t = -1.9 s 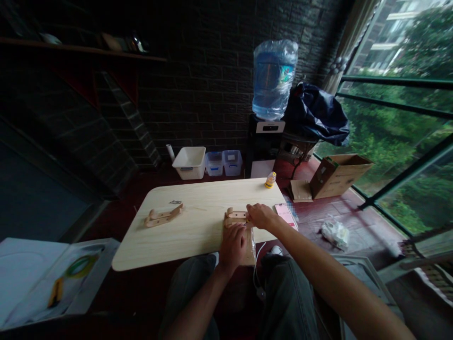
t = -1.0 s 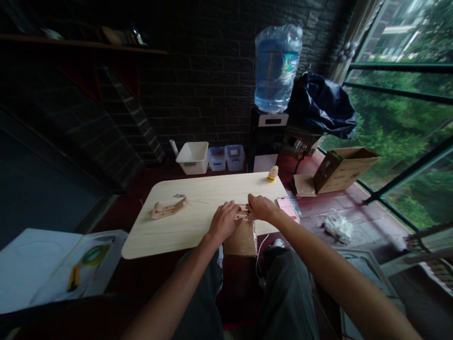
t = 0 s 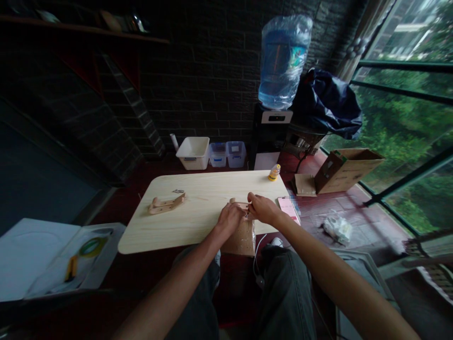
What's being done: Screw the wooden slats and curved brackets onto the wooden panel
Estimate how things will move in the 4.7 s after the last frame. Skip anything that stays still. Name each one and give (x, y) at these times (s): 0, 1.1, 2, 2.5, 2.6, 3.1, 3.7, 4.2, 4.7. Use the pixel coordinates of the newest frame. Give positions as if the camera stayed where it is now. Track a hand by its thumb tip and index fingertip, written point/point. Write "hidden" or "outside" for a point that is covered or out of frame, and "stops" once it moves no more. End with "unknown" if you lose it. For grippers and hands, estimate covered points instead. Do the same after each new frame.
right hand: (250, 205)/(249, 202) (248, 204)/(251, 201) (247, 206)/(248, 204) (249, 207)/(249, 204) (249, 207)/(250, 203) (251, 205)/(252, 204) (252, 206)/(251, 202) (250, 213)/(247, 210) (249, 214)/(247, 211)

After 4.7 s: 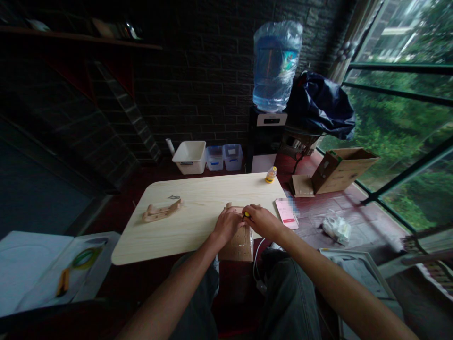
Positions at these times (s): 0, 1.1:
right hand: (245, 219)/(243, 216) (245, 212)/(248, 208)

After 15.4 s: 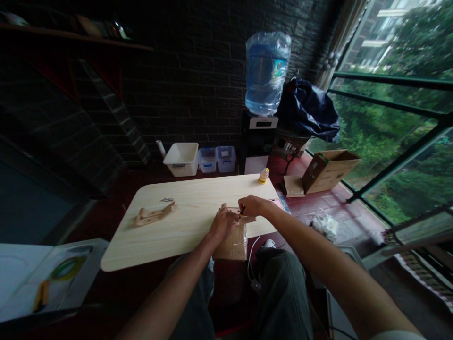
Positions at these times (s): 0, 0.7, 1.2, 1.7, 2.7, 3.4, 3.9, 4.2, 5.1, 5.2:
left hand: (237, 223)/(239, 219) (237, 223)/(238, 222) (236, 223)/(240, 219) (241, 239)/(242, 228) (242, 237)/(242, 223) stops

